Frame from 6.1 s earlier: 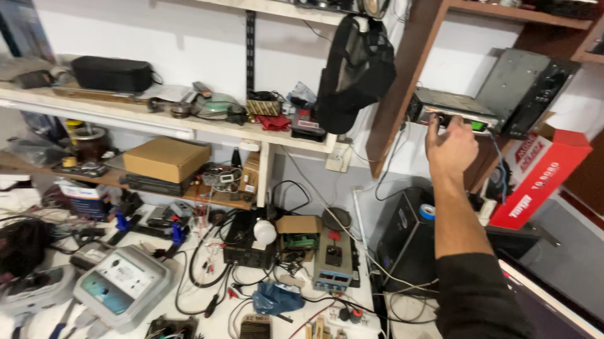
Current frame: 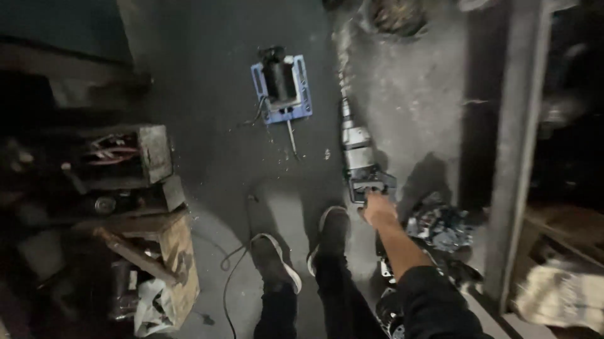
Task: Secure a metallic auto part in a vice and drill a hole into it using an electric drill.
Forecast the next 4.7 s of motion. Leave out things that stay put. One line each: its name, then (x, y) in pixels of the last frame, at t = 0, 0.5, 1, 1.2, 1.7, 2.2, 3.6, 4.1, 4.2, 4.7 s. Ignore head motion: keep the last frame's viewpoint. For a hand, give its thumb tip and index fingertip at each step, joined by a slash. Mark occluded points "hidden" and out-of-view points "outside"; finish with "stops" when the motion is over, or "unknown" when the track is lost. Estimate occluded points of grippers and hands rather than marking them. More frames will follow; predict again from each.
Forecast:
grey corded electric drill: (360, 155) (348, 159) (350, 264) outside (211, 313) (178, 89) (245, 32) (255, 45) (255, 45) (237, 40)
right hand: (361, 211)/(369, 194) (354, 204)/(354, 197) outside/(389, 309) outside unknown

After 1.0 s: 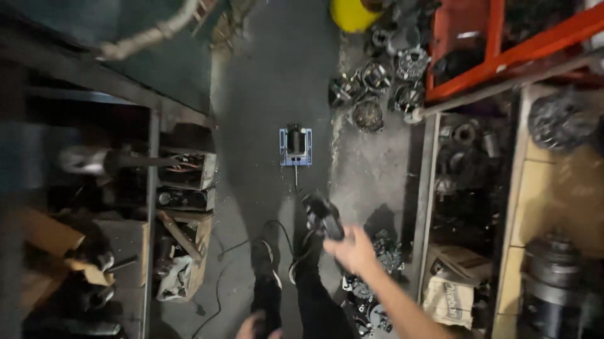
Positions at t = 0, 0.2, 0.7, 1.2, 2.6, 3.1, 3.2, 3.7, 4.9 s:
grey corded electric drill: (321, 215) (303, 247) (284, 202) (278, 144) (295, 126) (297, 130) (296, 130) (290, 127) (298, 124)
left hand: (288, 325)/(266, 297) (308, 303)/(291, 274) (275, 268)/(279, 253) (281, 167)/(281, 167) (308, 134)/(301, 142) (306, 140)/(296, 148) (306, 137)/(297, 147) (302, 132)/(293, 141) (310, 124)/(302, 129)
right hand: (327, 246)/(333, 237) (311, 299)/(312, 286) (274, 247)/(277, 230) (266, 168)/(280, 156) (290, 150)/(300, 139) (290, 156)/(298, 144) (290, 158)/(298, 146) (286, 155)/(295, 145) (296, 147)/(301, 149)

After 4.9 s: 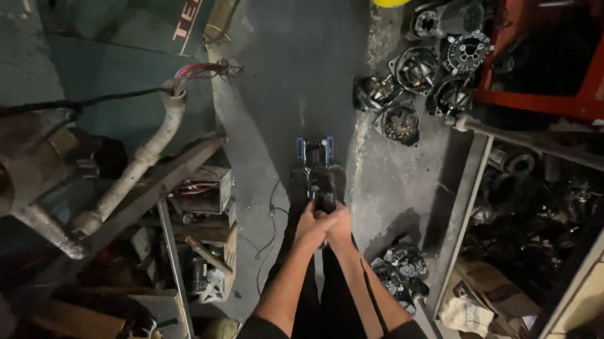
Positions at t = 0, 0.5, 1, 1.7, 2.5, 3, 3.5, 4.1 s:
left hand: (338, 209)/(328, 202) (326, 209)/(309, 205) (330, 215)/(317, 209) (337, 207)/(326, 196) (335, 205)/(323, 198) (335, 201)/(325, 196) (334, 204)/(318, 199) (335, 212)/(319, 204)
right hand: (320, 211)/(326, 208) (306, 209)/(312, 197) (303, 212)/(311, 207) (322, 207)/(320, 202) (320, 207)/(322, 203) (324, 206)/(323, 201) (321, 205)/(321, 202) (314, 214)/(320, 208)

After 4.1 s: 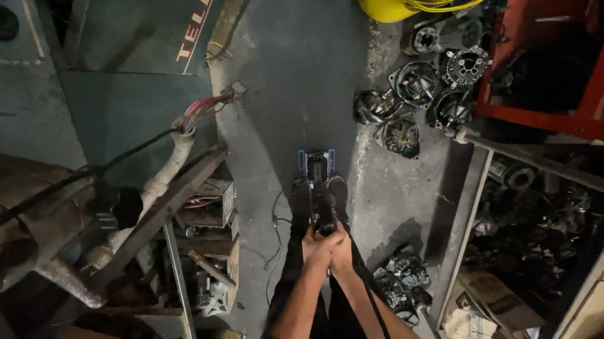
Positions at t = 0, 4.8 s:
grey corded electric drill: (323, 211) outside
left hand: (341, 233)/(324, 223) outside

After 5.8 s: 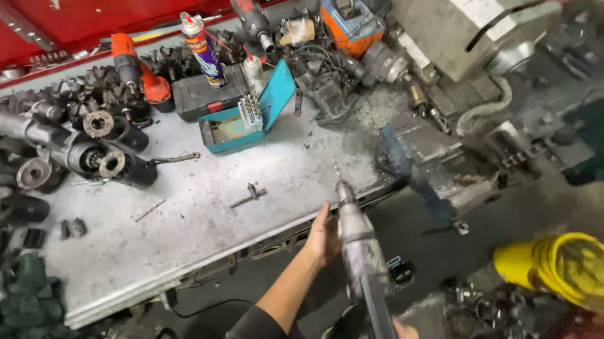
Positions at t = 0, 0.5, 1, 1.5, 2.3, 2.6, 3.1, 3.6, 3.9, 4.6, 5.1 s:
grey corded electric drill: (361, 250) (337, 199) (296, 187) (286, 185) (264, 174) stops
small blue drill vice: (397, 273) (397, 273) (397, 273) (397, 273) (397, 273) (397, 273) (397, 273) (397, 273) (397, 279) (403, 285) (398, 284)
left hand: (326, 205)/(354, 214) (255, 246)/(265, 252) (241, 244)/(254, 251) (250, 245)/(245, 243) (228, 254)/(240, 251) (298, 310)/(290, 287) (369, 326)/(364, 314) (399, 285)/(396, 277) (397, 281)/(394, 274) (404, 293)/(417, 289) (402, 288)/(410, 287)
right hand: (384, 337)/(387, 319) (314, 246)/(327, 230) (235, 215)/(258, 203) (219, 203)/(252, 194) (330, 303)/(330, 304) (365, 320)/(362, 319) (391, 315)/(397, 324) (376, 301)/(377, 302) (366, 294)/(367, 297) (380, 314)/(380, 315) (368, 313)/(375, 319)

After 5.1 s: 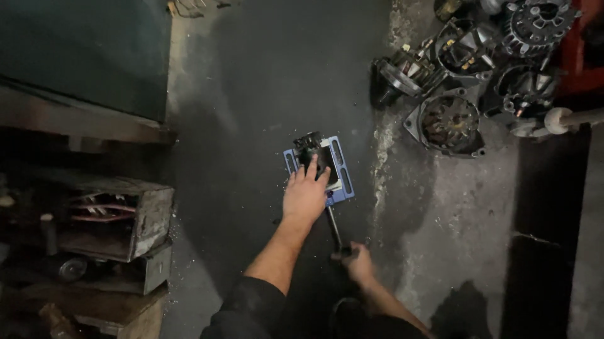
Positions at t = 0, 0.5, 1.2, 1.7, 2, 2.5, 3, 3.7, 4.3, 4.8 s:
black cylindrical starter motor housing: (317, 160) (314, 159) (310, 150) (290, 137) (322, 166) (320, 168) (281, 155) hidden hidden hidden
left hand: (321, 187)/(330, 169) (337, 163)/(300, 165) (309, 154)/(310, 145) (251, 138)/(294, 126) (333, 202)/(312, 137) (341, 208)/(319, 144) (296, 179)/(272, 142) outside/(69, 288) unknown
right hand: (336, 254)/(351, 244) (353, 242)/(341, 252) (332, 249)/(339, 257) (342, 205)/(342, 192) (369, 173)/(339, 160) (378, 177)/(345, 168) (393, 215)/(368, 167) unknown

